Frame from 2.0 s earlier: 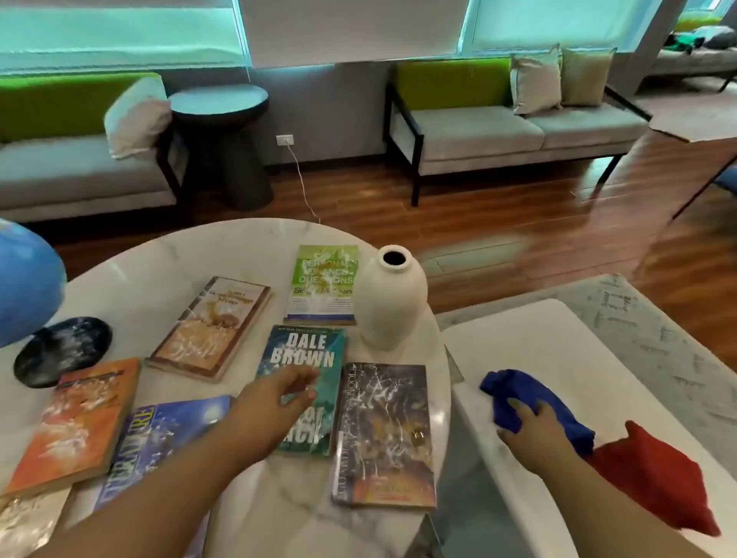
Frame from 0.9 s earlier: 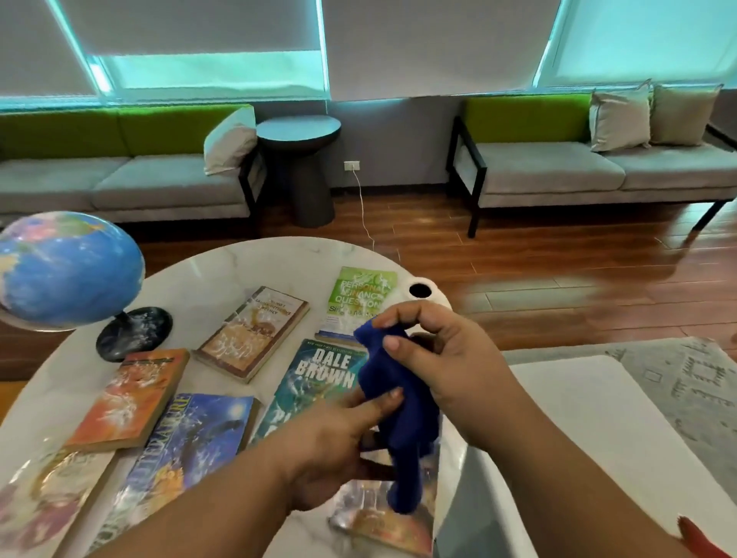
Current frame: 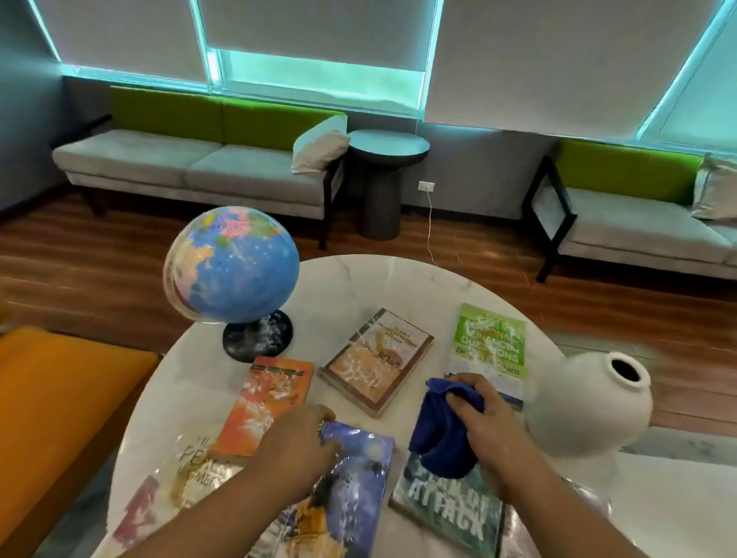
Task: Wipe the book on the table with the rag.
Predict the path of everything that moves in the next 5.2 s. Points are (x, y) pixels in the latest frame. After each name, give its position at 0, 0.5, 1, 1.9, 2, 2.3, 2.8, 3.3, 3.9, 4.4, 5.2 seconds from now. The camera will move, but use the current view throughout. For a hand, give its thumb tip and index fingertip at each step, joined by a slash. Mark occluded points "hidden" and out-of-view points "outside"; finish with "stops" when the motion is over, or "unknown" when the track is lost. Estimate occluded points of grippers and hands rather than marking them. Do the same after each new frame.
blue rag: (444, 428) (416, 389) (400, 386) (390, 406) (396, 400) (391, 390) (387, 395) (376, 391) (375, 385) (376, 393) (380, 374)
left hand: (339, 430)/(337, 408) (367, 399)/(327, 348) (374, 398)/(324, 349) stops
right hand: (445, 395)/(442, 385) (409, 356)/(405, 347) (398, 374)/(389, 361) (379, 388)/(368, 378) (385, 379)/(377, 367) (387, 380)/(376, 366) (376, 381)/(368, 366) (370, 389)/(358, 378) (370, 381)/(360, 371) (369, 386)/(357, 378) (377, 371)/(370, 361)

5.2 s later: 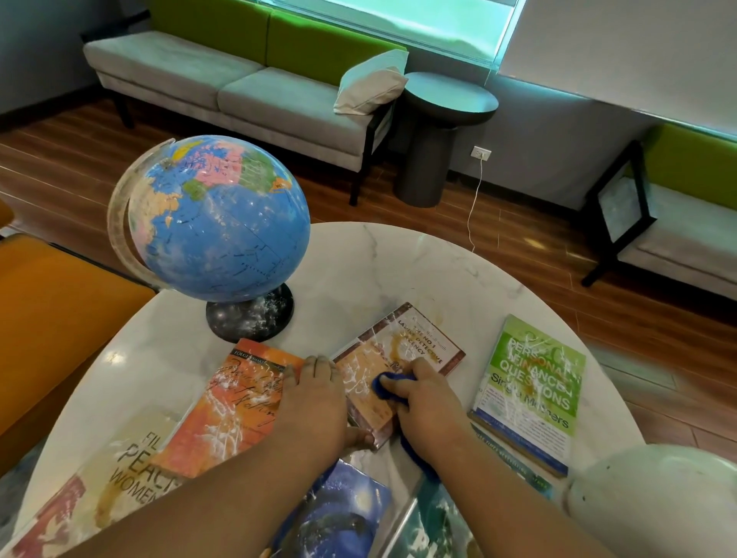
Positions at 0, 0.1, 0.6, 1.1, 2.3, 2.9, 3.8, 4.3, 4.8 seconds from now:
blue rag: (391, 394) (407, 427) (363, 425) (362, 428) (369, 402) (372, 392) (359, 403) (345, 405) (348, 391)
left hand: (377, 433)/(332, 350) (378, 433)/(333, 349) (358, 434)/(335, 353) (343, 419)/(335, 357) (338, 412)/(334, 355) (358, 400)/(337, 368) (355, 409)/(336, 369) (347, 413)/(336, 361) (337, 417)/(334, 357)
right hand: (389, 390)/(382, 373) (397, 396)/(381, 380) (371, 415)/(355, 401) (368, 416)/(355, 406) (366, 398)/(366, 381) (375, 381)/(369, 374) (366, 394)/(358, 385) (346, 399)/(347, 389) (348, 395)/(343, 372)

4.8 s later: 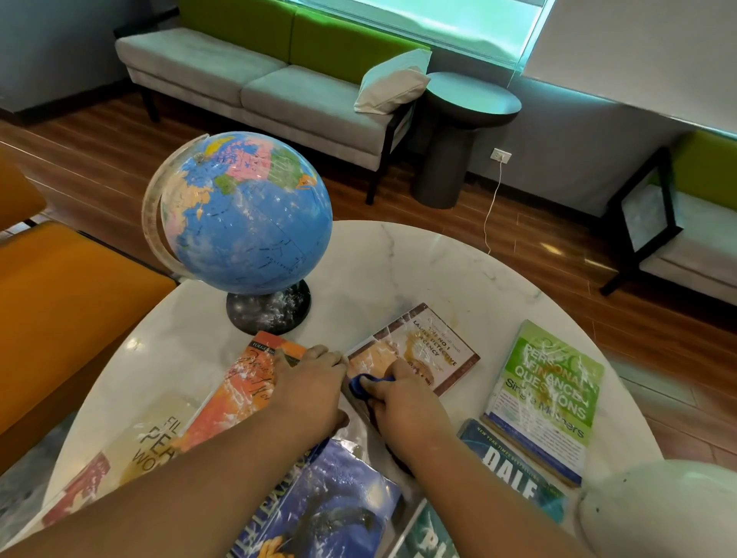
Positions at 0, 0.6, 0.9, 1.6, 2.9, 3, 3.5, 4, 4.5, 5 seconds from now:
blue rag: (362, 389) (375, 374) (376, 368) (368, 379) (377, 408) (394, 405) (366, 416) (364, 394) (366, 377) (360, 406)
left hand: (350, 414)/(349, 354) (351, 413)/(349, 354) (352, 410)/(349, 353) (351, 411)/(350, 355) (353, 409)/(349, 350) (357, 414)/(351, 358) (327, 421)/(351, 385) (326, 420)/(349, 383) (331, 420)/(351, 382) (323, 384)/(331, 358)
right hand: (362, 392)/(358, 369) (377, 387)/(373, 363) (382, 383)/(375, 353) (374, 386)/(365, 363) (381, 411)/(372, 385) (397, 403)/(397, 382) (367, 425)/(359, 397) (374, 396)/(365, 372) (370, 391)/(364, 360) (366, 406)/(352, 378)

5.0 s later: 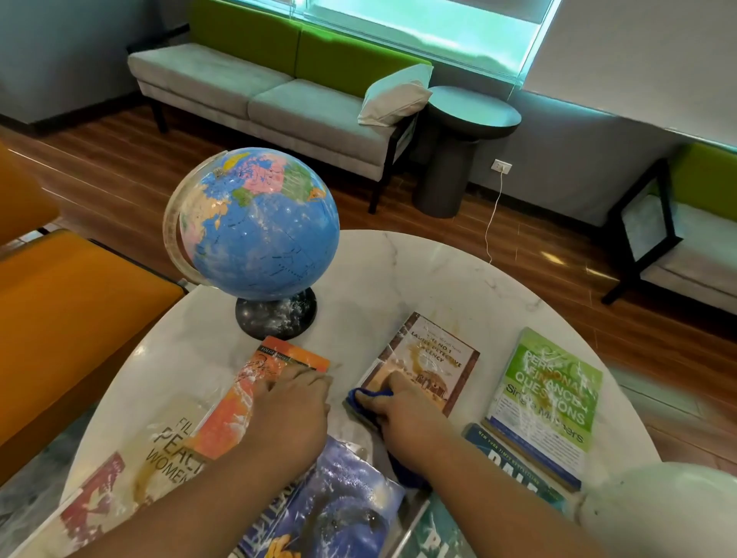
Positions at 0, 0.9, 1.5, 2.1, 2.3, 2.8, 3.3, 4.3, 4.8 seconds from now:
blue rag: (364, 408) (473, 424) (474, 428) (461, 390) (457, 388) (460, 383) (444, 381) (428, 383) (424, 400)
brown and cream paperback book: (413, 379) (418, 376) (418, 380) (403, 387) stops
left hand: (329, 386)/(336, 362) (435, 439)/(380, 351) (420, 452)/(379, 352) (383, 454)/(353, 350) (381, 454)/(352, 349) stops
right hand: (370, 409)/(356, 381) (479, 404)/(465, 385) (477, 404)/(464, 380) (457, 393)/(460, 386) (460, 383)/(467, 386) (458, 378)/(463, 381) (446, 376)/(453, 381) (421, 377)/(427, 383) (421, 395)/(421, 391)

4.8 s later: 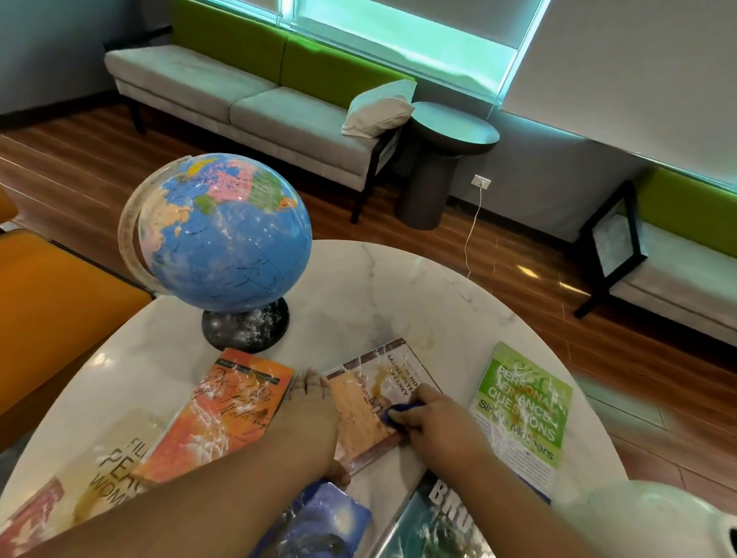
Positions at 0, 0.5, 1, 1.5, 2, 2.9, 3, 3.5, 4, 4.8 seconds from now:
blue rag: (395, 416) (401, 409) (414, 393) (418, 377) (416, 372) (396, 383) (387, 397) (388, 385) (380, 404) (357, 389)
right hand: (392, 412)/(393, 407) (397, 417)/(387, 400) (402, 398)/(420, 402) (419, 382)/(416, 373) (414, 367)/(414, 362) (392, 378)/(393, 374) (387, 391)/(390, 390) (389, 379)/(387, 369) (386, 396)/(381, 390) (359, 388)/(360, 383)

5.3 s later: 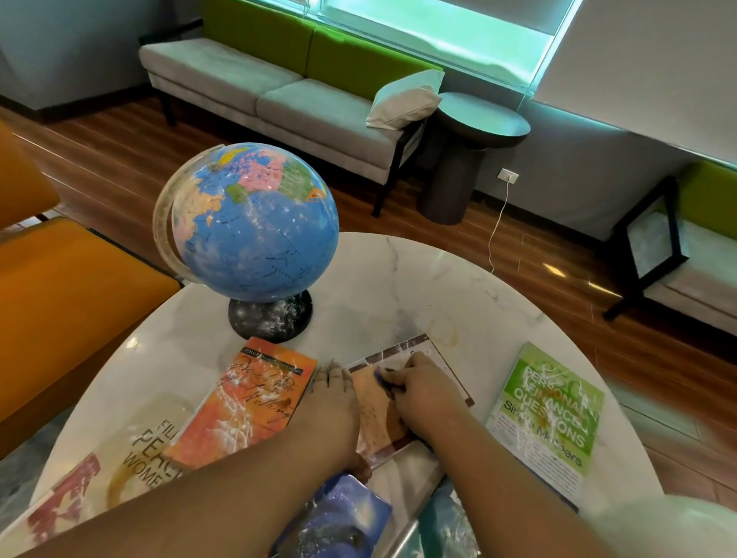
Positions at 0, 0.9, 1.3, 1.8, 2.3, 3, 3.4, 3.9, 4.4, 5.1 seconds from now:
blue rag: (383, 379) (400, 390) (379, 369) (350, 382) (358, 371) (365, 440) (395, 433) (443, 372) (440, 399) (437, 399)
left hand: (366, 456)/(348, 357) (370, 457)/(350, 359) (372, 458)/(345, 359) (320, 437)/(342, 398) (320, 432)/(336, 403) (318, 403)/(336, 379) (368, 434)/(347, 360) (367, 442)/(340, 360) (365, 451)/(337, 359) (364, 451)/(334, 360)
right hand: (382, 375)/(377, 373) (393, 366)/(386, 344) (380, 375)/(370, 346) (344, 391)/(341, 378) (361, 379)/(348, 356) (368, 453)/(338, 427) (396, 444)/(371, 424) (445, 377)/(443, 363) (435, 360)/(437, 353) (430, 357)/(429, 342)

